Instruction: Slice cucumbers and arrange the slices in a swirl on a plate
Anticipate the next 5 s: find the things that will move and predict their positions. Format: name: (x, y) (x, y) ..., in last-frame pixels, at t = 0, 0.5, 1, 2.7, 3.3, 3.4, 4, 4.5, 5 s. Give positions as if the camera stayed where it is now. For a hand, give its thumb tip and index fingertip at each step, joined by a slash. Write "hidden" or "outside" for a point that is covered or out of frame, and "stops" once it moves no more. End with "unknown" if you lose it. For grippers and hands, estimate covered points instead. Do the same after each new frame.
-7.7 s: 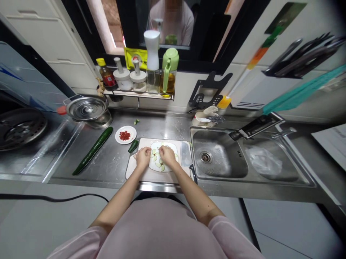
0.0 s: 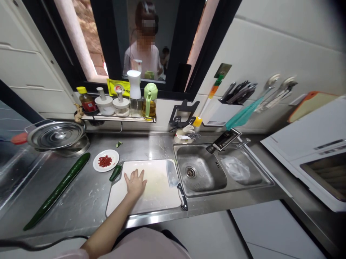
empty white square plate: hidden hidden hidden (178, 174) (154, 152) (153, 152) (151, 151) stops
left hand: (145, 179)/(143, 171) (145, 180)/(143, 171) (144, 180)/(142, 171) (167, 179)/(163, 169) (144, 157)/(142, 150) (142, 157)/(141, 150) (140, 156)/(140, 149) (133, 161)/(133, 156) (117, 175)/(115, 170)

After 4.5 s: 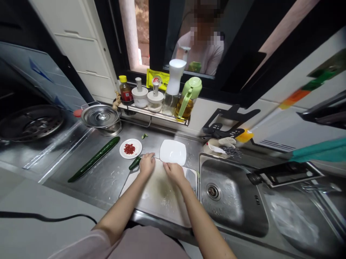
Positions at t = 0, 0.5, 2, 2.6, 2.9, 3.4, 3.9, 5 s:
black-handled kitchen knife: (191, 183) (191, 183) (191, 195) (191, 196) (189, 196) (181, 192) (163, 191) (161, 189)
short cucumber piece: (135, 163) (137, 161) (154, 187) stops
left hand: (153, 158)/(154, 153) (135, 167)/(135, 161) (152, 191)/(154, 183) (155, 191)/(157, 184) (155, 189)/(157, 184) stops
right hand: (163, 162)/(164, 168) (139, 150)/(138, 148) (191, 205)/(195, 202) (193, 208)/(197, 204) (193, 209)/(197, 205) (183, 204)/(182, 205) (168, 205)/(167, 204) (167, 207)/(164, 203)

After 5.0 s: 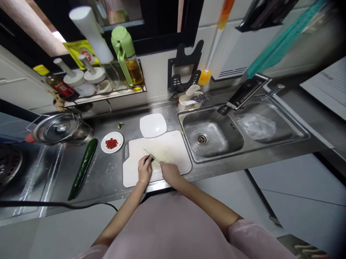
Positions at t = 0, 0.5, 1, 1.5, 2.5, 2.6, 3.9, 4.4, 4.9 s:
black-handled kitchen knife: (154, 158) (154, 157) (155, 156) (154, 154) (167, 157) (167, 158) (170, 151) (161, 157) (158, 160)
thin cucumber slice: hidden hidden hidden hidden (155, 151) (155, 153) (133, 145) stops
left hand: (149, 161)/(152, 156) (148, 162)/(152, 156) (148, 161)/(152, 156) (148, 161)/(151, 155) (154, 151)/(154, 147) (156, 152)/(156, 151) (130, 142)/(130, 142) (150, 161)/(151, 156) (150, 160)/(151, 157)
right hand: (165, 168)/(162, 167) (164, 167)/(161, 166) (165, 166)/(162, 165) (162, 163)/(160, 163) (172, 162)/(166, 155) (173, 162)/(167, 155) (177, 159)/(179, 163) (169, 166)/(171, 166) (166, 169)/(168, 170)

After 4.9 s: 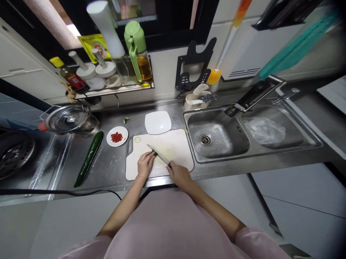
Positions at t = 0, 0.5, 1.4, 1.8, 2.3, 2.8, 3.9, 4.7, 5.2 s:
black-handled kitchen knife: (161, 157) (159, 157) (159, 155) (158, 154) (158, 153) (158, 152) (170, 155) (170, 154) (170, 153)
thin cucumber slice: hidden hidden hidden hidden hidden hidden (161, 152) (140, 141) (141, 139)
left hand: (153, 156)/(154, 153) (152, 156)/(154, 153) (152, 157)/(154, 155) (153, 157)/(154, 155) (153, 157)/(154, 154) (153, 156)/(154, 153) (157, 150)/(158, 149) (138, 141)/(138, 141) (139, 139)/(138, 137)
right hand: (169, 166)/(170, 167) (167, 168)/(168, 167) (166, 167)/(167, 166) (165, 165)/(166, 164) (165, 163)/(166, 163) (164, 161)/(164, 160) (177, 160)/(171, 154) (181, 162)/(178, 156) (182, 161)/(179, 154)

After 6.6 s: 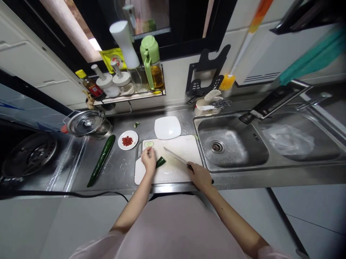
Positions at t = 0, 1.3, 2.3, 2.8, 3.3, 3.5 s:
black-handled kitchen knife: (180, 158) (165, 163) (161, 162) (160, 160) stops
left hand: (152, 150)/(151, 148) (154, 163)/(156, 159) stops
right hand: (189, 167)/(188, 163) (174, 175)/(174, 175) (173, 173)/(171, 172) (170, 171)/(169, 170) stops

